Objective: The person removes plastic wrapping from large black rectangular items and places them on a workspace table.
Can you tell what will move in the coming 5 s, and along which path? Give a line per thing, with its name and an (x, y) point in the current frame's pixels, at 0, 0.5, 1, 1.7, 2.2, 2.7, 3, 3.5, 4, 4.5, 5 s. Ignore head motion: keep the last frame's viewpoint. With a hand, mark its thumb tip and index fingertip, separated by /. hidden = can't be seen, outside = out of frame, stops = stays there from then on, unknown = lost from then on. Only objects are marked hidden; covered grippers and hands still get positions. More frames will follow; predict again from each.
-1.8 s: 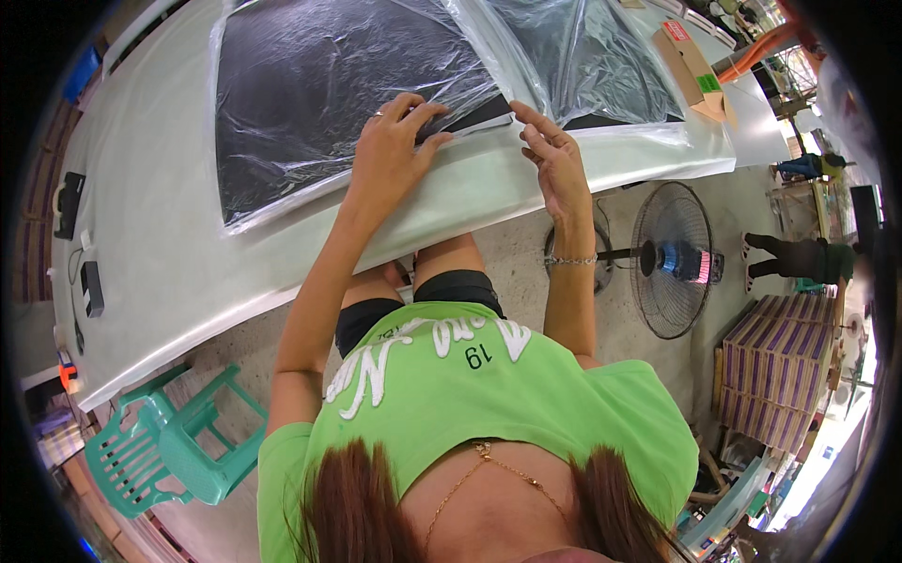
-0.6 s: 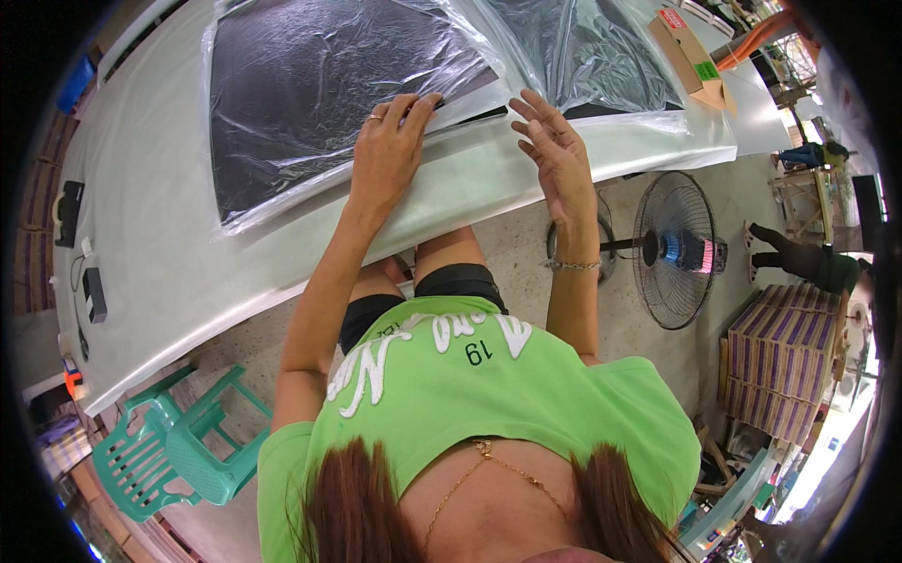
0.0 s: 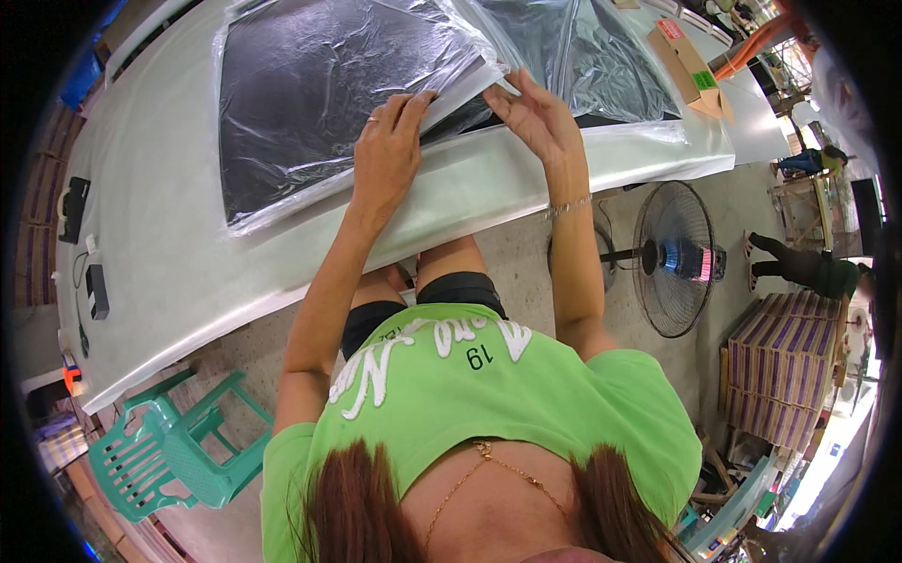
black sheet in clear plastic: (342, 84) (345, 80) (315, 97) (300, 62) (566, 35) (580, 47) (564, 34) (569, 50) stops
left hand: (419, 119)/(431, 95) (328, 106)/(318, 83) (123, 145)/(124, 132) (256, 269)/(229, 265) (498, 126)/(462, 91) (564, 111)/(528, 76) (561, 107)/(525, 70) (376, 167)/(374, 129) (344, 200)/(344, 169) (351, 206)/(346, 166) (356, 208)/(348, 166)
right hand: (524, 70)/(494, 61) (432, 39)/(433, 19) (517, 64)/(536, 23) (501, 157)/(509, 133) (657, 133)/(662, 126) (674, 107)/(679, 101) (643, 81)/(653, 73) (514, 127)/(511, 108) (523, 135)/(517, 116) (516, 131)/(514, 118) (523, 116)/(513, 112)

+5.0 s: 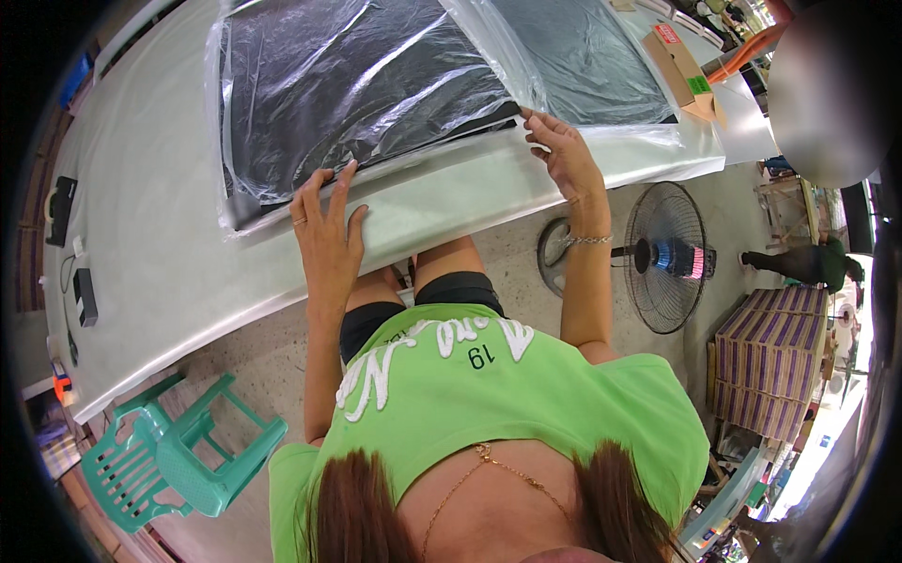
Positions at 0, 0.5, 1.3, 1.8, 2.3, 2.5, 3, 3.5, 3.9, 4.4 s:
black sheet in clear plastic: (352, 82) (352, 68) (346, 81) (327, 93) (297, 68) (349, 39) (635, 45) (589, 41) (600, 62) (600, 62)
left hand: (362, 209)/(355, 166) (354, 206)/(345, 171) (87, 144)/(99, 124) (114, 195)/(110, 168) (249, 254)/(216, 241) (282, 263)/(246, 249) (553, 105)/(519, 61) (553, 109)/(510, 74) (571, 144)/(555, 91) (329, 205)/(326, 164)
right hand: (530, 119)/(518, 114) (488, 10)/(470, 28) (565, 57)/(572, 23) (538, 98)/(541, 65) (502, 150)/(505, 122) (528, 157)/(534, 131) (661, 132)/(665, 123) (655, 99)/(661, 95) (616, 81)/(621, 70) (516, 135)/(512, 117)

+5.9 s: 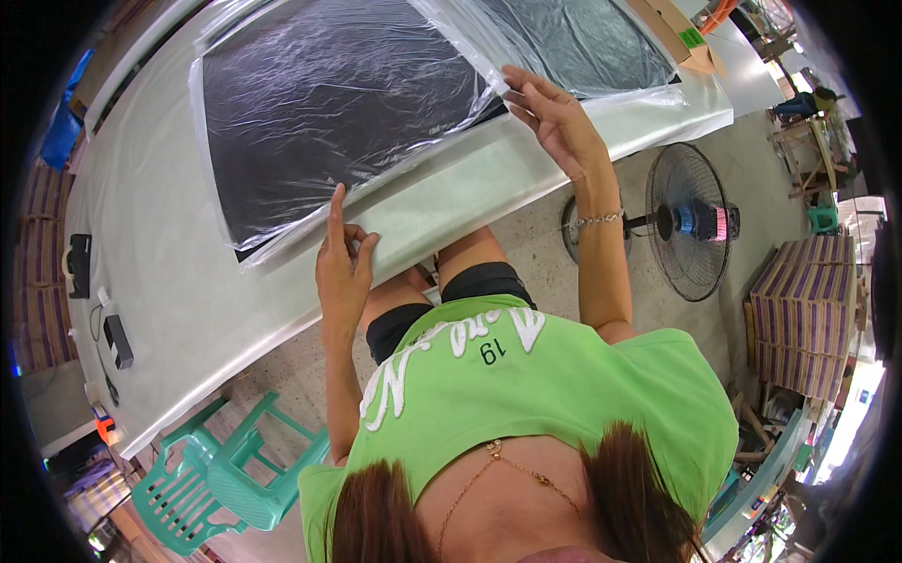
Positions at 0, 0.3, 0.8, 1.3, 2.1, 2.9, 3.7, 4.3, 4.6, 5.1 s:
black sheet in clear plastic: (335, 101) (333, 89) (309, 121) (298, 114) (438, 64) (552, 21) (575, 37) stops
left hand: (372, 241)/(338, 189) (370, 238)/(337, 185) (164, 219)/(127, 226) (100, 269)/(81, 259) (370, 212)/(319, 190) (543, 77)/(495, 54) (433, 281)/(431, 237) (416, 294)/(419, 257) (415, 298)/(414, 262) (423, 299)/(417, 265)
right hand: (526, 86)/(505, 73) (463, 14)/(447, 23) (467, 40)/outside (505, 82)/(514, 38) (599, 112)/(607, 100) (657, 63)/(660, 58) (522, 109)/(507, 96) (522, 107)/(506, 99) (523, 101)/(506, 92) (523, 115)/(509, 105)

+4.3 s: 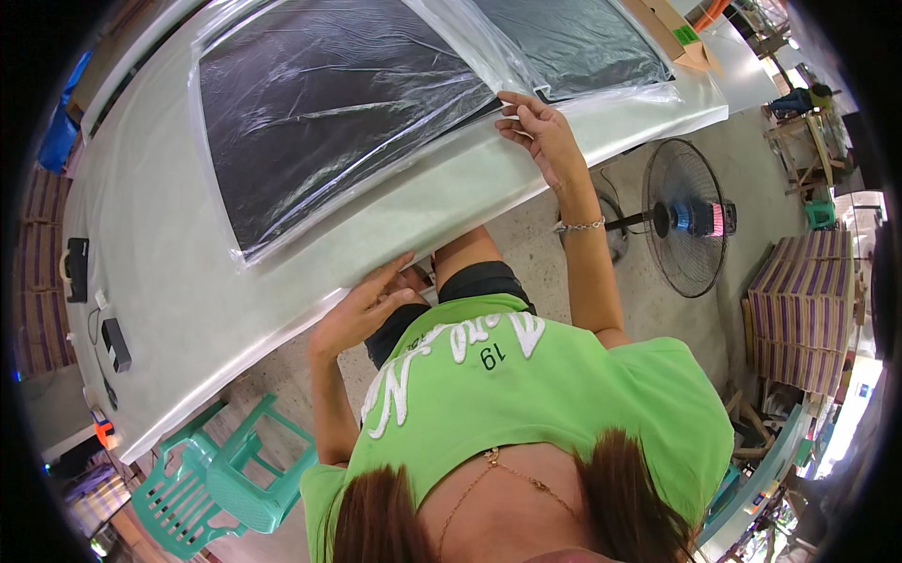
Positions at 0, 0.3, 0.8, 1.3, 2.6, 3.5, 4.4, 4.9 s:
black sheet in clear plastic: (327, 110) (328, 108) (328, 109) (329, 108) (320, 89) (267, 31) (421, 36) (558, 13)
left hand: (412, 293)/(415, 256) (412, 297)/(410, 262) (419, 299)/(413, 264) (427, 304)/(420, 270) (428, 326)/(434, 278) (116, 283)/(118, 276) (374, 224)/(327, 213) (548, 81)/(505, 54)
right hand: (516, 106)/(500, 98) (517, 100)/(500, 92) (517, 114)/(503, 104) (529, 98)/(507, 85) (465, 57)/(444, 34) (480, 60)/(494, 19) (604, 107)/(609, 95) (663, 61)/(667, 54)

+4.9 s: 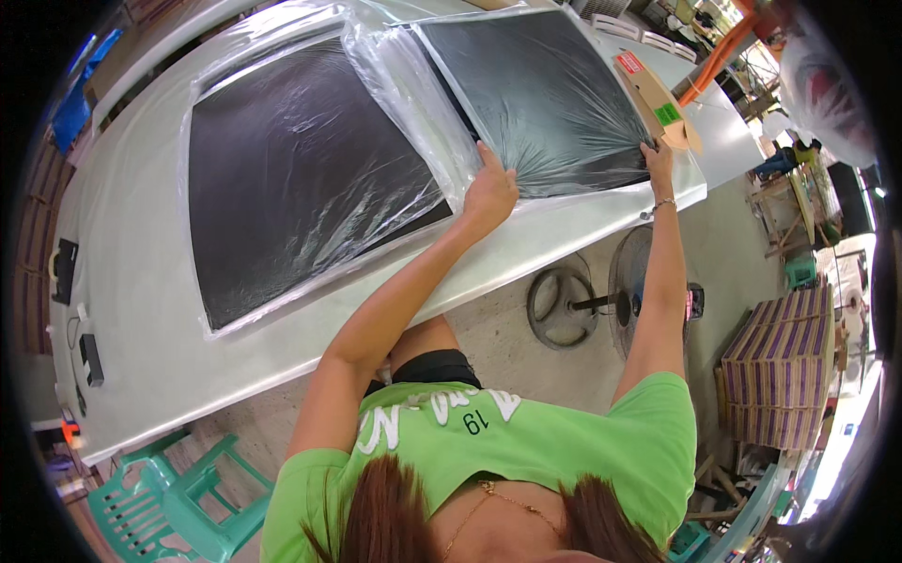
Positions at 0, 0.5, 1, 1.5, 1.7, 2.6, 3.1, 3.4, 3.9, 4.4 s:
black sheet in clear plastic: (536, 101) (533, 137) stops
black sheet in clear plastic: (303, 176) (303, 176) (303, 176) (303, 176) (303, 176) (303, 176) (306, 205) (306, 205) (294, 197) (289, 186)
left hand: (515, 176)/(477, 145) (552, 226)/(536, 165) outside (410, 545)/(420, 544) (400, 437)/(401, 420) (378, 321)/(377, 309) (379, 319)/(377, 307) (378, 316)/(378, 305) (400, 222)/(396, 190) (394, 220)/(382, 190)
right hand: (644, 145)/(649, 138) (586, 146)/(586, 130) (467, 224)/(466, 209) (469, 224)/(468, 209) (470, 222)/(467, 209) (470, 219)/(469, 205) (473, 212)/(470, 194) (469, 207)/(464, 187) (438, 206)/(448, 177) (413, 205)/(425, 176)

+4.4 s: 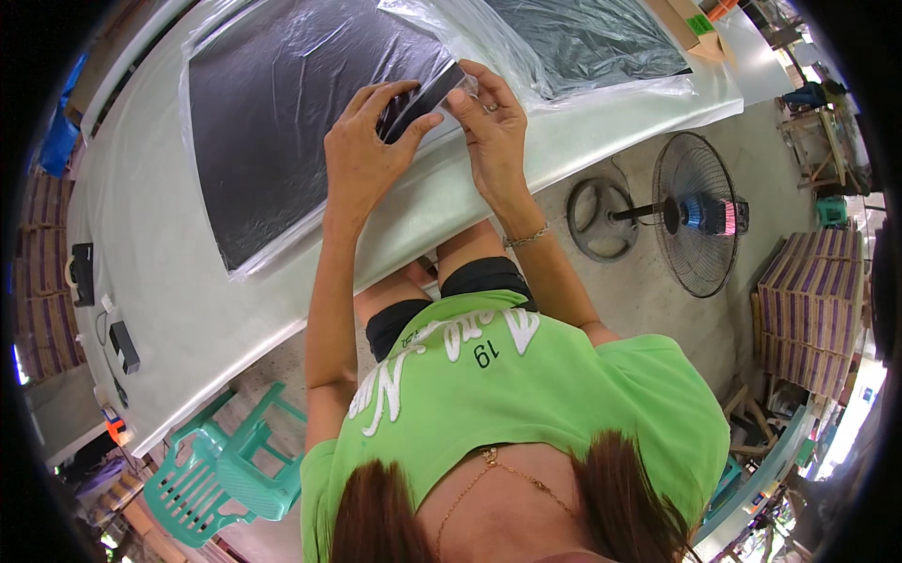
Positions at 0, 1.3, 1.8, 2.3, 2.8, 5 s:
black sheet in clear plastic: (303, 110) (286, 116) (284, 116) (265, 116) (303, 141) (549, 9)
left hand: (432, 114)/(414, 87) (375, 110)/(372, 109) (398, 116)/(394, 109) (358, 98)/(354, 76) (226, 215)/(192, 193) (569, 83)/(519, 41)
right hand: (452, 96)/(461, 67) (482, 90)/(477, 73) (452, 37)/(417, 50) (436, 3)/(390, 29) (382, 58)/(376, 32) (656, 41)/(663, 32)

